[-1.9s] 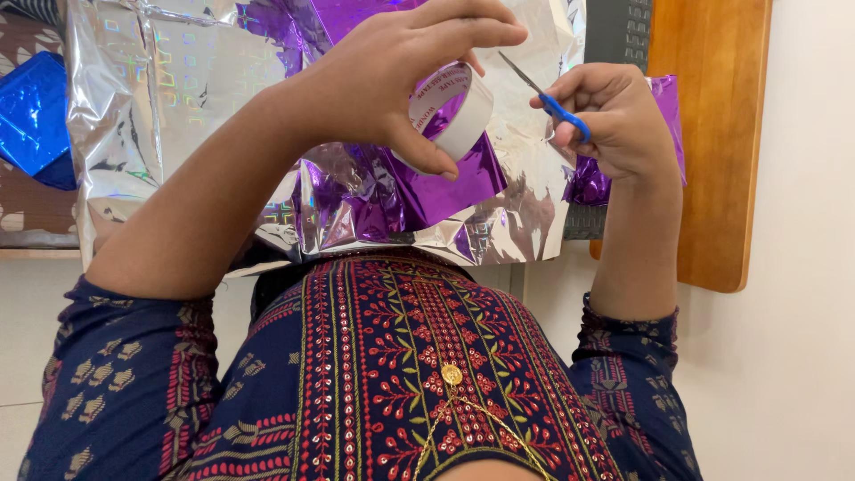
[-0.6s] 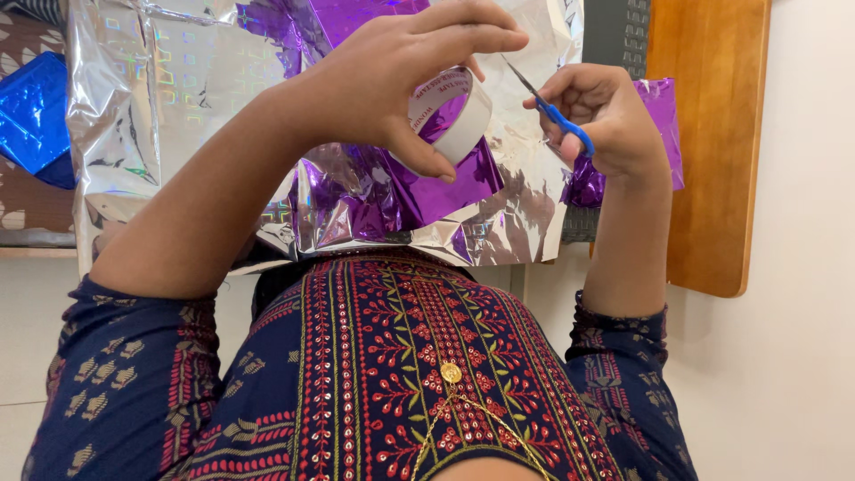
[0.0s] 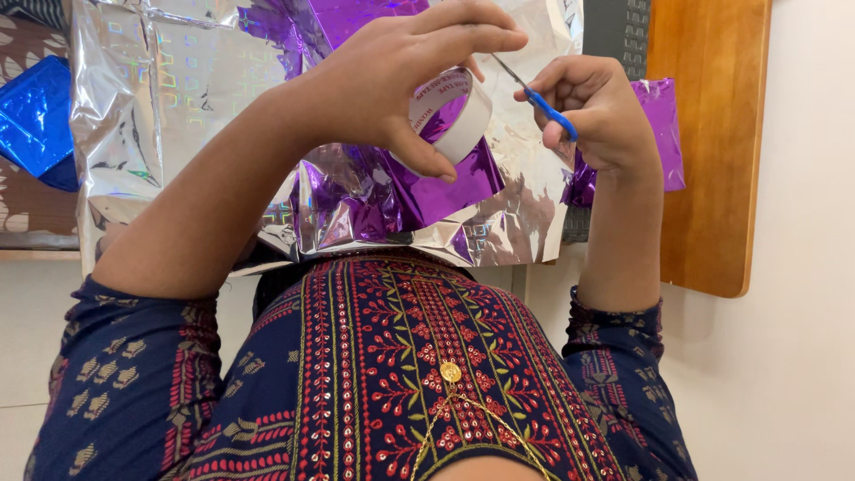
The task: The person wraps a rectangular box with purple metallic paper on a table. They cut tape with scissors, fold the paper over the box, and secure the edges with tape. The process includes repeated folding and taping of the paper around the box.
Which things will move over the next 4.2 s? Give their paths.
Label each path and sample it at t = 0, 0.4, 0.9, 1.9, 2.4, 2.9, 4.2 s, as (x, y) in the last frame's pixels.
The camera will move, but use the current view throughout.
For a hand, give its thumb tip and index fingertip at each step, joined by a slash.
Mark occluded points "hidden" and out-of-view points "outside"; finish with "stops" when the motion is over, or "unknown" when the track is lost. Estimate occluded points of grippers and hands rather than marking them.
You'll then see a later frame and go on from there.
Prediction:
roll of clear tape: (444, 118) (446, 117) (441, 128) (598, 128) (622, 120) (672, 127) (695, 136)
blue-handled scissors: (538, 100) (540, 99) (588, 102) (608, 222) (571, 212) stops
left hand: (443, 175)/(516, 35) (444, 177)/(510, 36) (441, 173)/(504, 3) (566, 172)/(654, 95) (609, 163)/(683, 116) (629, 163)/(726, 114) (485, 73)/(468, 75)
right hand: (544, 137)/(532, 95) (542, 132)/(535, 98) (565, 141)/(581, 83) (604, 239)/(611, 227) (559, 228)/(562, 213) (578, 225)/(591, 222) (587, 64)/(640, 23)

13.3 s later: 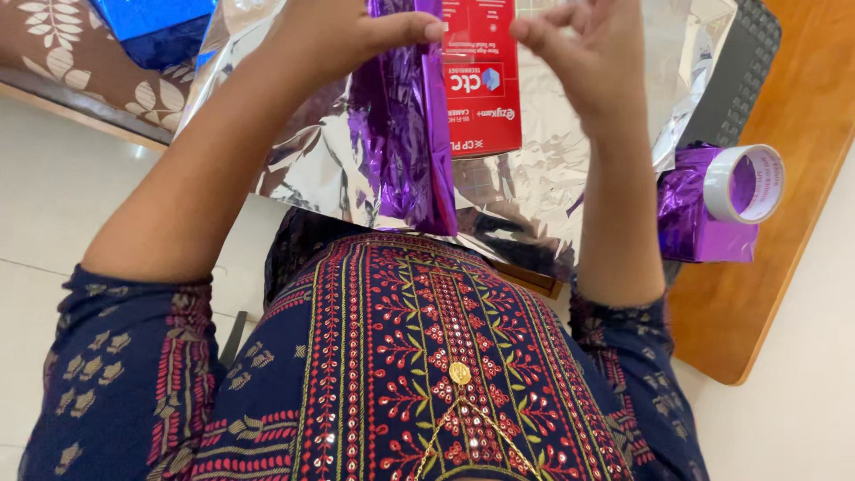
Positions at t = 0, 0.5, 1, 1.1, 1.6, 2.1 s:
purple metallic wrapping paper sheet: (412, 120) (405, 123) (458, 138) (477, 140) (499, 139) (506, 154)
red rectangular box: (478, 77) (469, 84) (519, 93) (533, 99) hidden hidden
left hand: (428, 47)/outside (406, 83)/(379, 6) (472, 104)/outside (492, 111)/outside (516, 127)/(508, 13) (544, 146)/(577, 53)
right hand: (523, 37)/outside (511, 111)/(531, 58) (540, 109)/(541, 77) (545, 114)/(539, 87) (555, 119)/(543, 93) (627, 89)/(693, 45)

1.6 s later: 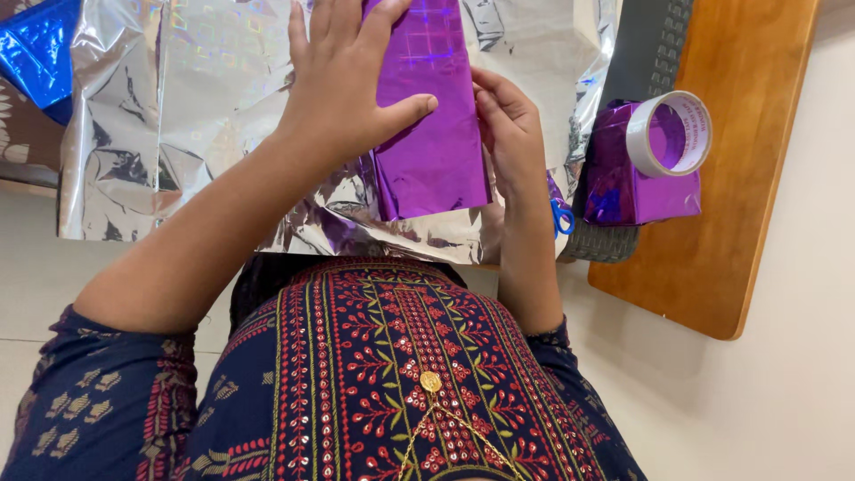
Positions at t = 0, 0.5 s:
left hand: (436, 105)/outside (467, 120)/(480, 25)
right hand: (480, 95)/(466, 72) (549, 58)/(602, 7)

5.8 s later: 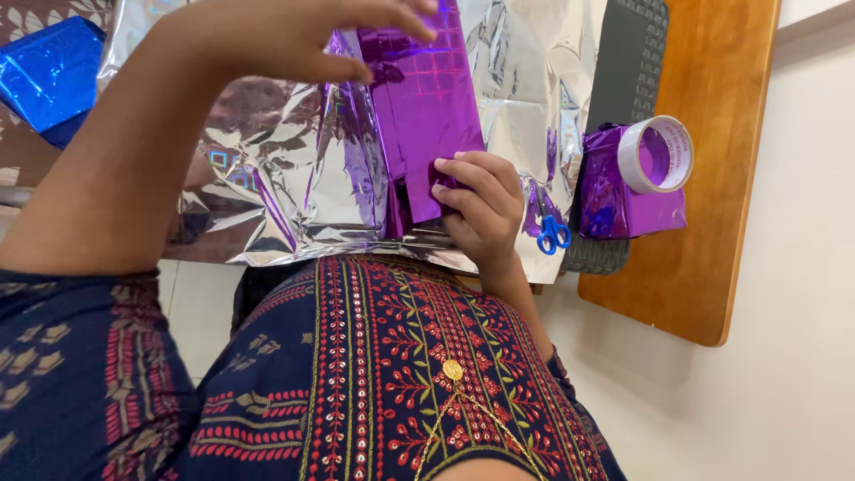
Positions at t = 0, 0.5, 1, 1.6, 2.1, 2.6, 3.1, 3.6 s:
roll of clear tape: (656, 155) (656, 155) (656, 155) (656, 155) (656, 155) (656, 155) (656, 155) (676, 151)
purple metallic wrapping paper sheet: (425, 107) (428, 112) (430, 113) (439, 114) (423, 96) (424, 91) (430, 101) (470, 133)
left hand: (349, 84)/(428, 45) (368, 89)/(427, 73) (371, 89)/(418, 77) (388, 92)/(424, 78) (379, 96)/(394, 65) unknown
right hand: (445, 198)/(444, 191) (445, 191)/(447, 196) (436, 194)/(444, 198) (432, 160)/(485, 64) (370, 197)/(426, 68) (371, 202)/(419, 70) (385, 210)/(410, 95) (638, 181)/(684, 157)

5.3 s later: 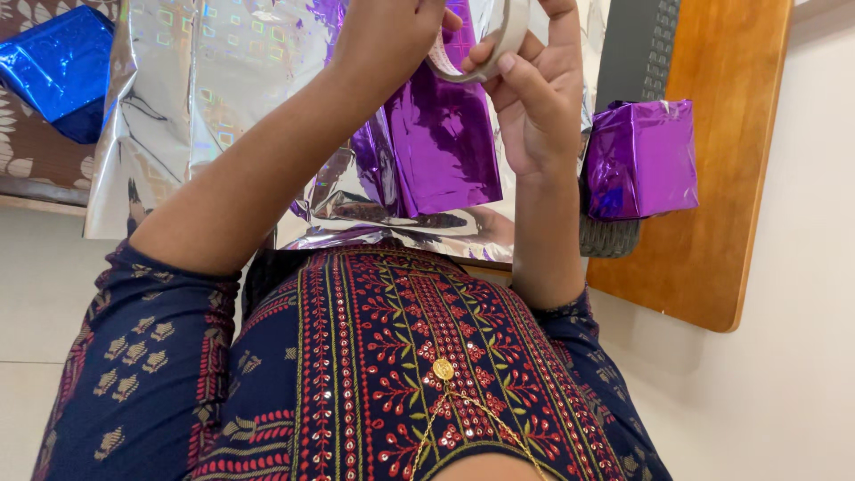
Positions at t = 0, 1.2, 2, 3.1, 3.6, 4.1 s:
roll of clear tape: (478, 37) (461, 26) (454, 52) (458, 76) (455, 90) (450, 92)
right hand: (503, 64)/outside (510, 46)/outside (496, 50)/outside (546, 57)/outside (595, 199)/(624, 190) (568, 219)/(591, 197)

